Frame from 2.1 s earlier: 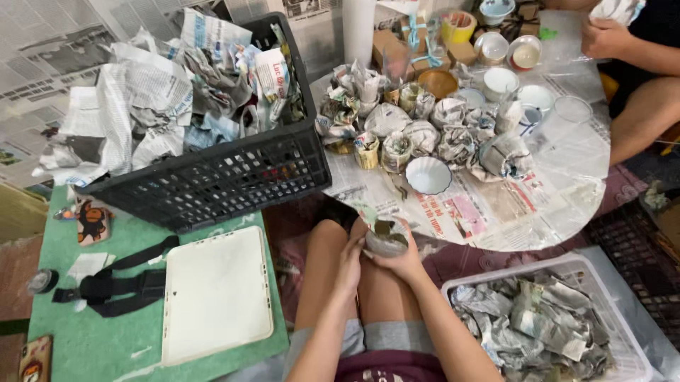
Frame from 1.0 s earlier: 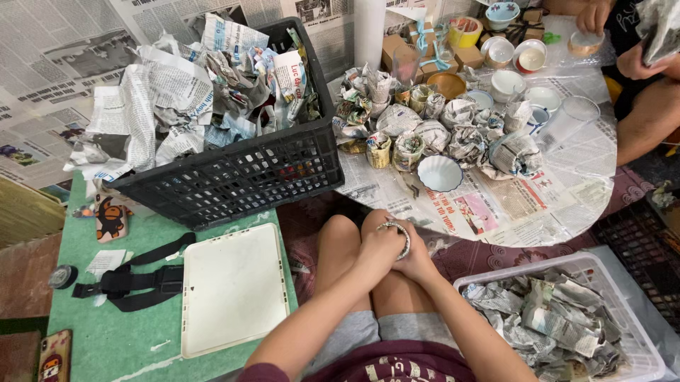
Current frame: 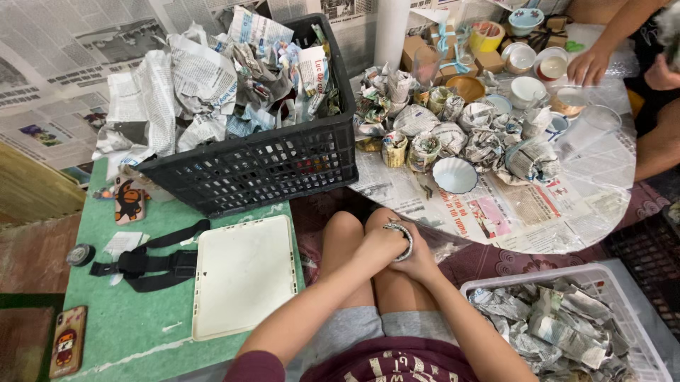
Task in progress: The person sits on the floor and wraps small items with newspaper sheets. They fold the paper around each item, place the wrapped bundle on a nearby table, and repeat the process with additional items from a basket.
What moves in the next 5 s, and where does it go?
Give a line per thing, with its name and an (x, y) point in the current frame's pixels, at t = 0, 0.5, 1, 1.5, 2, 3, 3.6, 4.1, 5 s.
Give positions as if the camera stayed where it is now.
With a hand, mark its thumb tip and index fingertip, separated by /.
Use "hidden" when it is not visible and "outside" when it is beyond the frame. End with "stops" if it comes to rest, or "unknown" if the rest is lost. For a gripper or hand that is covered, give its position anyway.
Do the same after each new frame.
small newspaper-wrapped cup: (401, 241) (408, 241) (398, 236) (395, 237) (397, 236) (422, 240) (492, 205) (494, 204) (564, 191)
left hand: (396, 247)/(397, 248) (404, 249)/(408, 242) (389, 221)/(385, 214) (391, 230)/(385, 218) (388, 227)/(395, 213) (414, 229)/(418, 217) (463, 237)/(454, 221) (483, 209)/(475, 200) (503, 204)/(500, 199)
right hand: (384, 262)/(395, 224) (390, 260)/(402, 222) (386, 255)/(400, 217) (382, 256)/(396, 218) (383, 253)/(397, 219) (402, 251)/(427, 222) (471, 205)/(503, 194) (479, 210)/(513, 196) (543, 193)/(583, 188)

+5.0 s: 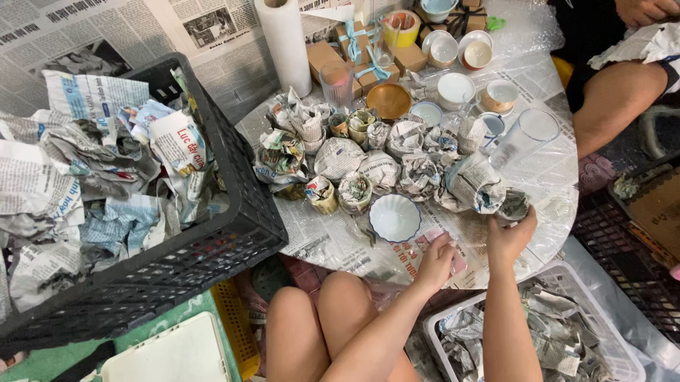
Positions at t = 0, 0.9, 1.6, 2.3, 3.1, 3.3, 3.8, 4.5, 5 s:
white fluted bowl with blue rim: (395, 218) (393, 213) (395, 216) (391, 89) (394, 98) stops
small clear glass: hidden hidden hidden hidden (409, 136) (397, 218) hidden hidden hidden
newspaper sheet with red headline and blue panel: (540, 339) (540, 339) (540, 339) (540, 339) (540, 339) (540, 339) (540, 339) (556, 352) (459, 354)
left hand: (454, 244)/(449, 232) (411, 240)/(408, 225) (401, 244)/(403, 239) (390, 103)/(393, 106) (416, 139)/(417, 122) (393, 212)/(395, 199) (404, 286)/(405, 276) (459, 339)/(460, 341) (446, 351)/(450, 344)
right hand: (492, 217)/(531, 206) (466, 110)/(469, 107) (481, 146)/(482, 141) (416, 230)/(414, 219) (400, 228)/(400, 218) (395, 237)/(396, 226) (481, 294)/(503, 288) (577, 347)/(587, 347) (474, 327)/(491, 310)

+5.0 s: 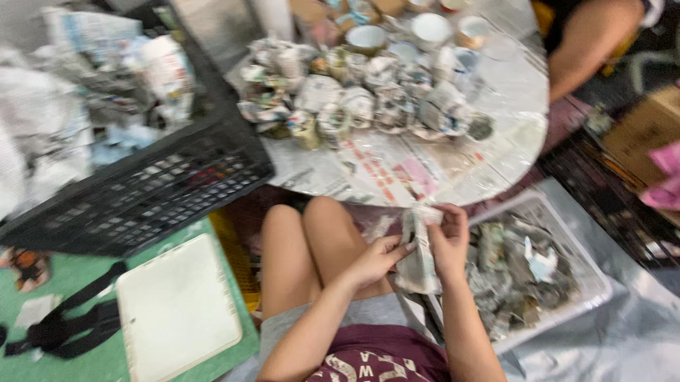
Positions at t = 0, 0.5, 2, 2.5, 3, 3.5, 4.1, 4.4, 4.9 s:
small clear glass: hidden hidden (388, 153) (386, 149) (316, 241) (342, 220) (342, 235) (323, 242) (303, 274)
newspaper sheet with red headline and blue panel: (419, 249) (325, 255) (308, 254) (306, 251) (301, 259) (298, 238) (294, 240) (275, 257) (271, 278)
left hand: (407, 246)/(412, 243) (308, 247)/(314, 253) (297, 222)/(284, 216) (293, 220)/(283, 219) (295, 220)/(286, 215) (266, 215)/(280, 205) (255, 221)/(272, 206) (267, 228)/(280, 213) (239, 248)/(240, 236)
right hand: (429, 222)/(443, 206) (355, 239)/(351, 237) (374, 169)/(397, 162) (375, 157)/(387, 151) (323, 252)/(318, 229) (347, 228)/(344, 219) (353, 230)/(333, 227) (323, 254)/(316, 239) (312, 281)/(302, 265)

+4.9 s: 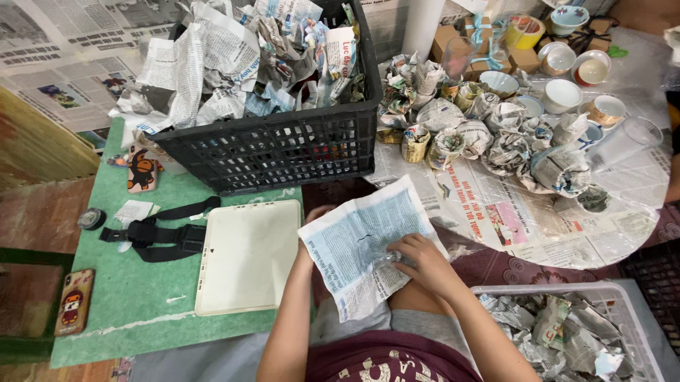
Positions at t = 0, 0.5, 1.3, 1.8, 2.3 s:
newspaper sheet with red headline and blue panel: (367, 246) (355, 255) (373, 241) (371, 233) (366, 230)
left hand: (332, 215)/(334, 205) (339, 271)/(337, 260) (369, 259)/(368, 242) (372, 256)/(359, 227) (369, 247)/(366, 232)
right hand: (394, 266)/(390, 249) (377, 255)/(377, 241) (404, 258)/(402, 243) (386, 274)/(382, 245) (385, 264)/(384, 235)

